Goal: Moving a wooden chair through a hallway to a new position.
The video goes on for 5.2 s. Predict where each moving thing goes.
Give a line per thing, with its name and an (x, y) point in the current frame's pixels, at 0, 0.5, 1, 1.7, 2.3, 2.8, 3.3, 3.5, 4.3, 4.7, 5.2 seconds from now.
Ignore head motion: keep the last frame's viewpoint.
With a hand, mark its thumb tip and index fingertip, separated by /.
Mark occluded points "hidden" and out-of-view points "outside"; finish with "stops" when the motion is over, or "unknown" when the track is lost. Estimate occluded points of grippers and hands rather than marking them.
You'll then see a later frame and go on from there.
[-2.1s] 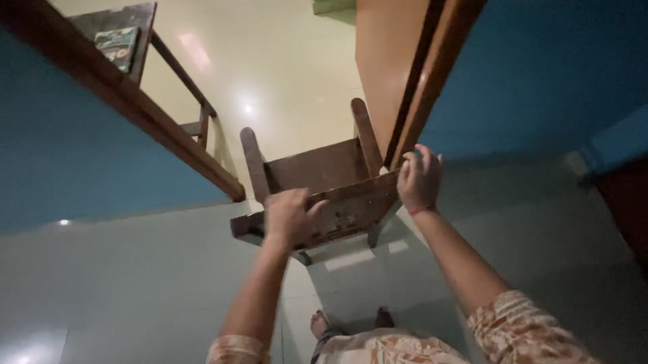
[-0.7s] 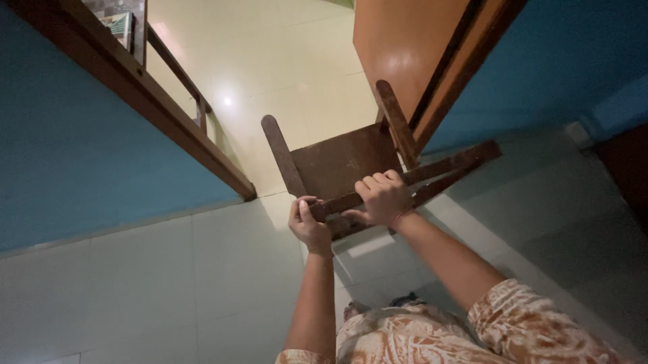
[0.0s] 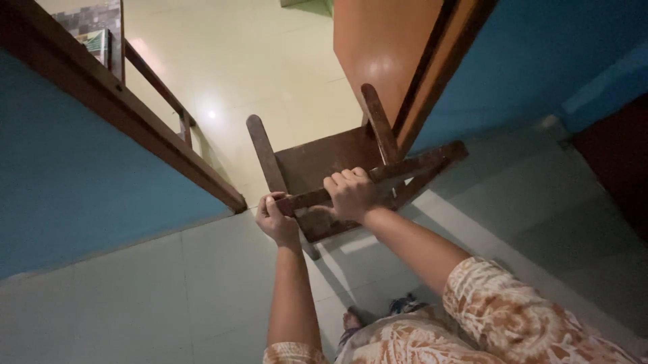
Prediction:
dark wooden armchair: (326, 172) (342, 165) (350, 149) (366, 144) (362, 149) (359, 151) (378, 150) (375, 150) (375, 150) (382, 143) (376, 137)
left hand: (267, 199)/(282, 198) (285, 197)/(288, 183) (377, 161)/(375, 161) (397, 175)/(376, 170) (396, 171)/(375, 173) (393, 174)/(384, 155) (349, 184)/(341, 185) (344, 179)/(343, 182) (332, 179)/(339, 183) (324, 175)/(333, 176) (320, 166)/(323, 167)
right hand: (310, 209)/(337, 192) (357, 199)/(355, 179) (424, 131)/(420, 126) (432, 123)/(425, 133) (431, 121)/(424, 131) (432, 127)/(432, 125) (374, 192)/(373, 164) (374, 192)/(384, 173) (377, 192)/(393, 173) (371, 188)/(390, 170) (365, 177)/(370, 155)

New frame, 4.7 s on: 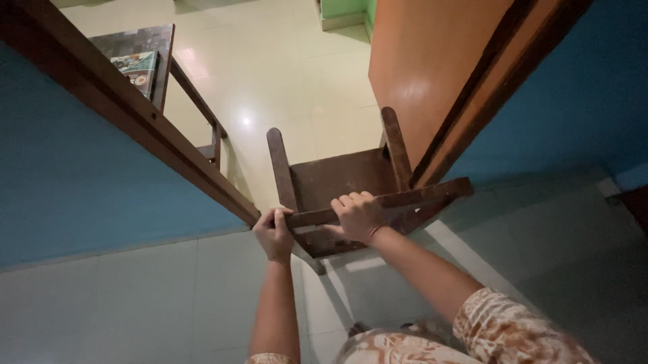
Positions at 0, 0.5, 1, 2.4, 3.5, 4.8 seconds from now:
dark wooden armchair: (340, 185) (336, 178) (345, 178) (366, 196) (362, 197) (370, 194)
left hand: (277, 210)/(288, 212) (276, 199)/(281, 200) (299, 193)/(293, 192) (418, 226)/(402, 221) (399, 217)/(394, 200) (324, 237)/(324, 237)
right hand: (323, 229)/(344, 213) (316, 218)/(328, 195) (397, 177)/(407, 171) (450, 183)/(438, 192) (440, 172)/(435, 178) (357, 246)/(387, 227)

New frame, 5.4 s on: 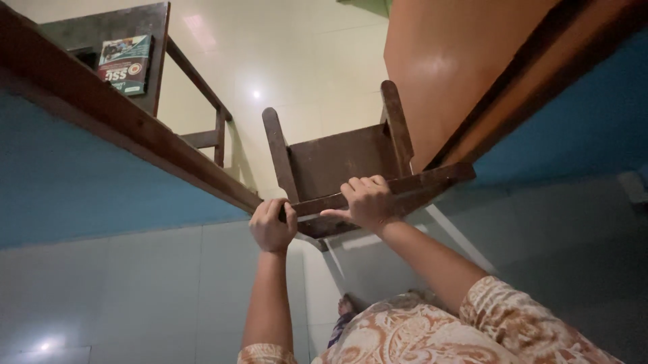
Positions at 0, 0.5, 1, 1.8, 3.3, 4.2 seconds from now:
dark wooden armchair: (342, 172) (321, 170) (299, 178) (313, 176) (307, 194) (301, 199)
left hand: (286, 203)/(286, 203) (330, 189)/(318, 203) (336, 190)/(335, 187) (338, 202)/(328, 206) (352, 205)/(336, 189) (260, 235)/(272, 238)
right hand: (322, 215)/(353, 198) (334, 204)/(341, 183) (366, 159)/(376, 164) (379, 169)/(381, 171) (378, 164)/(383, 164) (307, 244)/(319, 224)

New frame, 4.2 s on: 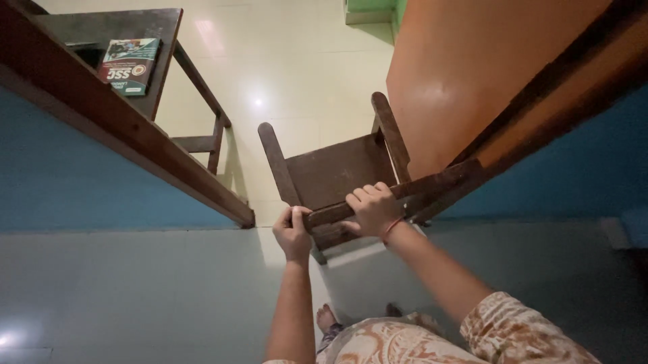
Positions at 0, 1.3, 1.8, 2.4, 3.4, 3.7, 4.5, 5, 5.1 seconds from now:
dark wooden armchair: (341, 179) (321, 171) (340, 177) (363, 176) (365, 176) (363, 174) (377, 188) (356, 193) (353, 192)
left hand: (296, 207)/(306, 213) (264, 185)/(274, 189) (297, 183)/(287, 191) (396, 217)/(367, 208) (406, 208)/(377, 204) (402, 203)/(375, 202) (352, 216)/(348, 219) (309, 229)/(310, 232) (308, 230)/(309, 233)
right hand: (341, 223)/(356, 205) (304, 208)/(328, 191) (386, 197)/(398, 175) (456, 177)/(450, 185) (466, 160)/(457, 168) (461, 156)/(454, 163) (375, 225)/(381, 202) (371, 239)/(378, 214) (370, 239)/(376, 214)

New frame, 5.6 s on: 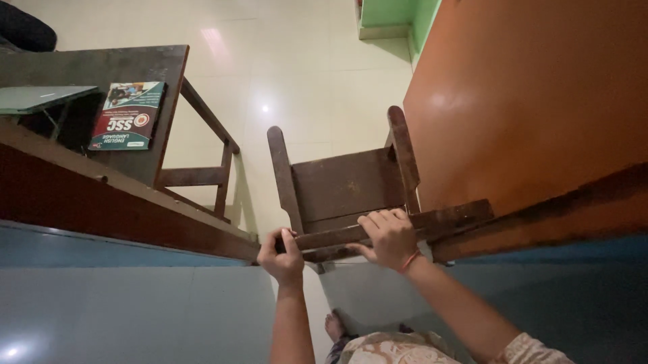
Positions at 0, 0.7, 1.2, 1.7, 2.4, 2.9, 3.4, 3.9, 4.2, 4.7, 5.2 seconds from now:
dark wooden armchair: (346, 192) (367, 201) (368, 204) (392, 210) (410, 202) (400, 216) (397, 213) (406, 217) (404, 209) (396, 204) (406, 210)
left hand: (283, 229)/(287, 231) (281, 218)/(288, 216) (283, 222)/(288, 220) (408, 224)/(389, 231) (403, 228)/(394, 241) (401, 231)/(394, 243) (395, 226)/(389, 236) (354, 232)/(349, 239) (333, 231)/(329, 234) (331, 228)/(328, 232) (332, 223)/(332, 226)
right hand: (349, 247)/(363, 220) (346, 244)/(364, 223) (366, 244)/(371, 222) (471, 228)/(470, 226) (481, 222)/(476, 228) (477, 214)/(473, 220) (472, 209)/(471, 216) (454, 232)/(452, 226) (379, 256)/(391, 226) (376, 252)/(404, 236) (376, 250)/(405, 239)

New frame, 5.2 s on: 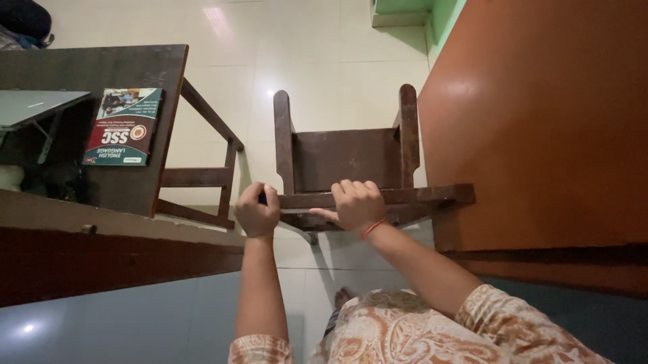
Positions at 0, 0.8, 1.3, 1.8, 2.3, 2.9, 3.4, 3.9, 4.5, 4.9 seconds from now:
dark wooden armchair: (345, 170) (341, 171) (334, 167) (338, 159) (347, 160) (357, 163) (372, 173) (367, 173) (369, 179) (377, 183)
left hand: (267, 184)/(269, 188) (269, 179)/(267, 183) (349, 182)/(335, 197) (350, 178)/(339, 190) (351, 180)/(343, 192) (356, 183)/(345, 176) (312, 196)/(307, 197) (305, 211)/(309, 212) (308, 215)/(312, 217) (309, 206)/(313, 209)
right hand: (311, 212)/(342, 200) (342, 208)/(354, 187) (436, 167)/(429, 179) (441, 161)/(433, 169) (439, 156)/(433, 163) (433, 159)/(441, 161) (347, 222)/(354, 196) (344, 230)/(368, 211) (347, 234)/(375, 218) (347, 229)/(375, 217)

